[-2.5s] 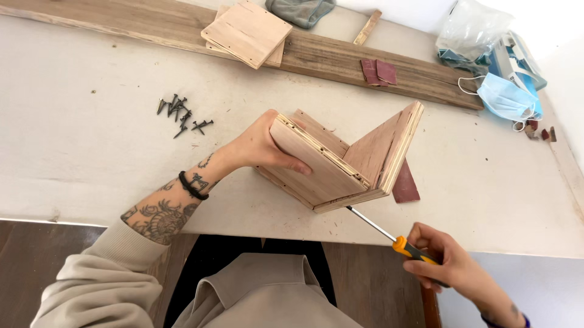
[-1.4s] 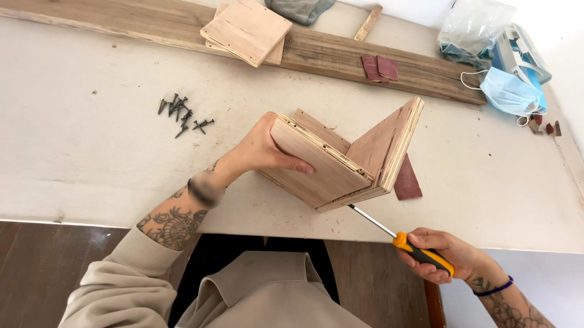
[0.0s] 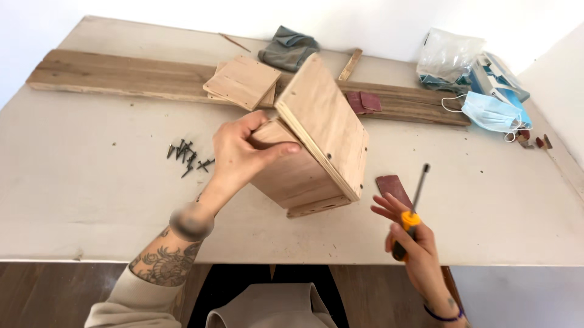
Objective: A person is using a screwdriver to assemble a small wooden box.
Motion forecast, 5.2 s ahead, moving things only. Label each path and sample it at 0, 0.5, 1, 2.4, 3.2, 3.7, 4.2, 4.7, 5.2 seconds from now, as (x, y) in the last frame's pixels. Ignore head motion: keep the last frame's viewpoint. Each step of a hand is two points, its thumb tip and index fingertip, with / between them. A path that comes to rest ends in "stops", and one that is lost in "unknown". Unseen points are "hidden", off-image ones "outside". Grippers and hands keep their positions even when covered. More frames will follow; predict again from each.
partly assembled plywood box: (310, 141) (303, 155) (307, 156) (302, 156) (301, 164) (317, 163) (303, 176) (271, 179) (263, 171)
yellow and black screwdriver: (411, 220) hidden hidden (376, 291) (417, 256) (432, 220) (400, 221) (403, 245) (376, 241)
black screw: (329, 156) (294, 132) (282, 155) (278, 158) (272, 146) hidden hidden hidden hidden
black screw: hidden hidden hidden hidden (373, 232) (377, 195) (356, 208) (349, 231) (328, 228)
left hand: (301, 151)/(275, 142) (276, 133)/(266, 139) (257, 134)/(254, 146) (335, 276)/(329, 273) (254, 143)/(258, 141) (246, 159)/(270, 158) (255, 178)/(264, 170) (249, 164)/(260, 163) (251, 142)/(254, 139)

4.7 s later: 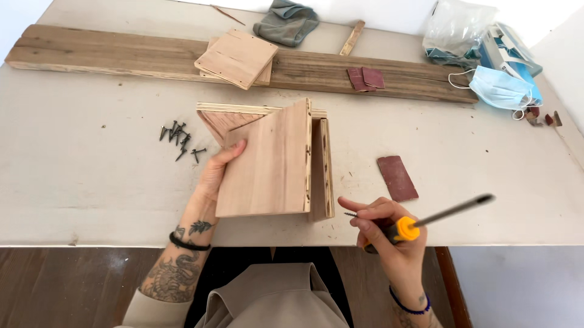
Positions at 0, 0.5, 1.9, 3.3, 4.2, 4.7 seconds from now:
yellow and black screwdriver: (407, 229) (378, 225) (384, 250) (381, 243) (380, 231) (420, 270)
black screw: (350, 214) (328, 211) (334, 227) (342, 229) (346, 229) (335, 229)
left hand: (246, 145)/(258, 144) (247, 122)/(251, 119) (242, 162)/(240, 121) (239, 167)/(230, 114) (238, 168)/(229, 114) (237, 158)/(235, 110)
right hand: (358, 221)/(359, 223) (336, 215)/(340, 216) (337, 230)/(340, 231) (349, 226)/(342, 236) (366, 233)/(366, 235) (417, 278)/(424, 258)

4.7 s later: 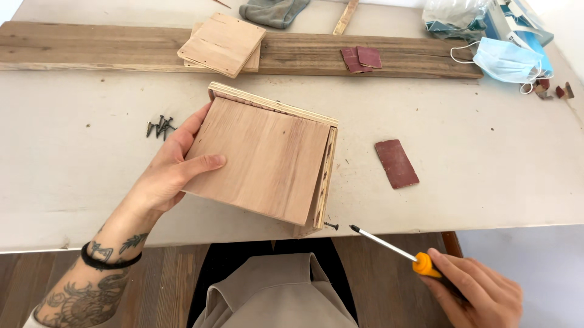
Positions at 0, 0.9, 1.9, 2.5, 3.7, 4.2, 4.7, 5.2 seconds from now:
yellow and black screwdriver: (422, 263) (415, 260) (421, 269) (418, 269) (416, 276) stops
black screw: (332, 225) (328, 225) (337, 228) (333, 229) (325, 237) stops
left hand: (223, 157)/(221, 104) (239, 166)/(234, 130) (239, 170)/(233, 133) (235, 168)/(233, 131) (230, 167)/(228, 131) stops
right hand: (420, 271)/(426, 250) (419, 266)/(427, 253) (426, 289)/(431, 270) (425, 281)/(431, 265) (422, 294)/(427, 267) stops

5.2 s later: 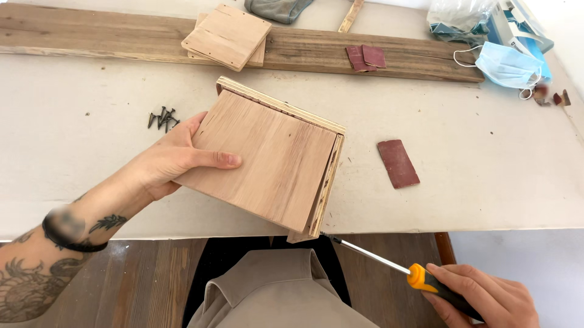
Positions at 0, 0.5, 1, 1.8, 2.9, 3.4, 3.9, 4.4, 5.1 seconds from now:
partly assembled plywood box: (265, 159) (265, 159) (267, 157) (274, 161) (273, 157) (271, 159) (272, 159) (274, 165) (278, 161)
yellow and black screwdriver: (417, 276) (417, 275) (418, 274) (418, 275) (416, 269) (427, 269) (426, 270) (417, 274) (427, 273)
black screw: (328, 236) (327, 236) (328, 233) (332, 238) (335, 230) (335, 233) (333, 233) (336, 242) (345, 234)
left hand: (237, 161)/(236, 126) (236, 162)/(236, 127) (240, 163)/(237, 126) (246, 166)/(242, 128) (245, 162)/(238, 126) (244, 164)/(240, 129) (245, 165)/(238, 130) (246, 170)/(240, 134) (251, 168)/(242, 132)
right hand: (423, 290)/(429, 267) (424, 290)/(429, 268) (425, 288)/(433, 266) (430, 283)/(426, 289) (423, 271)/(425, 279) (431, 279)/(446, 265) (427, 284)/(443, 267) (420, 299)/(435, 283) (426, 279)/(437, 264)

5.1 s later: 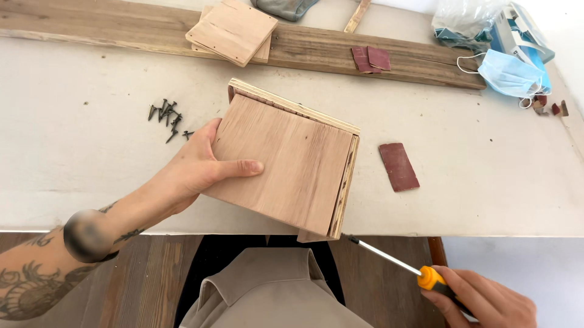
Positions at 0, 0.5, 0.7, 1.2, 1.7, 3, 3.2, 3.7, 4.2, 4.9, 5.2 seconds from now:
yellow and black screwdriver: (428, 278) (427, 273) (438, 269) (428, 282) (432, 271) (425, 279) (426, 268) stops
left hand: (259, 167)/(249, 129) (259, 165)/(252, 128) (261, 165)/(252, 128) (259, 167)/(251, 132) (262, 168)/(252, 133) (261, 167)/(247, 128) (260, 161)/(249, 126) (265, 172)/(247, 133) (259, 169)/(251, 128) (444, 73)/(416, 72) (410, 166)/(363, 167)
right hand: (426, 284)/(438, 269) (427, 290)/(443, 284) (446, 274)/(451, 259) (430, 308)/(438, 296) (432, 272)/(442, 262) (428, 298)/(421, 289) (430, 288)/(433, 266) (428, 281)/(425, 271) (432, 269)/(435, 257) (433, 266)/(437, 259) (434, 262)/(437, 256)

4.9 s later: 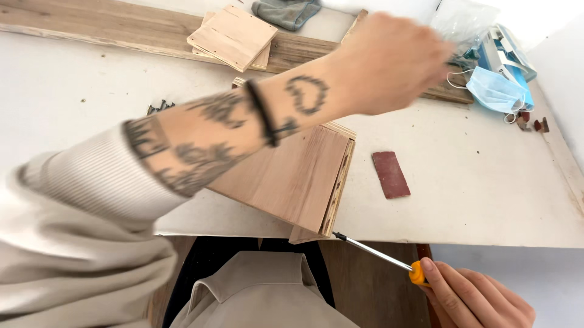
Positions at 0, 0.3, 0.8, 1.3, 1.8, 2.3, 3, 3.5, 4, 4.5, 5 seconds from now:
partly assembled plywood box: (281, 166) (281, 166) (281, 166) (276, 157) (282, 154) (282, 150) (280, 149) stops
yellow and black screwdriver: (418, 272) (419, 270) (420, 270) (416, 271) (408, 269) (407, 268) (411, 268) (399, 258) (403, 259) (417, 261) (406, 267)
black screw: (336, 234) (335, 235) (335, 233) (331, 233) (334, 229) (333, 225) (330, 223) (327, 224) (331, 220) (335, 218) (330, 221)
left hand: (437, 82)/(411, 80) (404, 169)/(359, 169) (384, 138)/(364, 130) (238, 147)/(242, 122) (251, 150)/(250, 124) (258, 160)/(250, 121) (253, 156)/(249, 121) (249, 158)/(243, 123) (254, 154)/(244, 121) stops
right hand: (424, 267)/(427, 259) (424, 263)/(428, 257) (422, 271)/(433, 259) (418, 269)/(430, 260) (419, 273)/(408, 270) (410, 272)/(421, 265) (438, 287)/(423, 261) (409, 270)/(404, 261) (416, 263)/(419, 254) (428, 266)/(432, 260) (413, 286)/(409, 274)

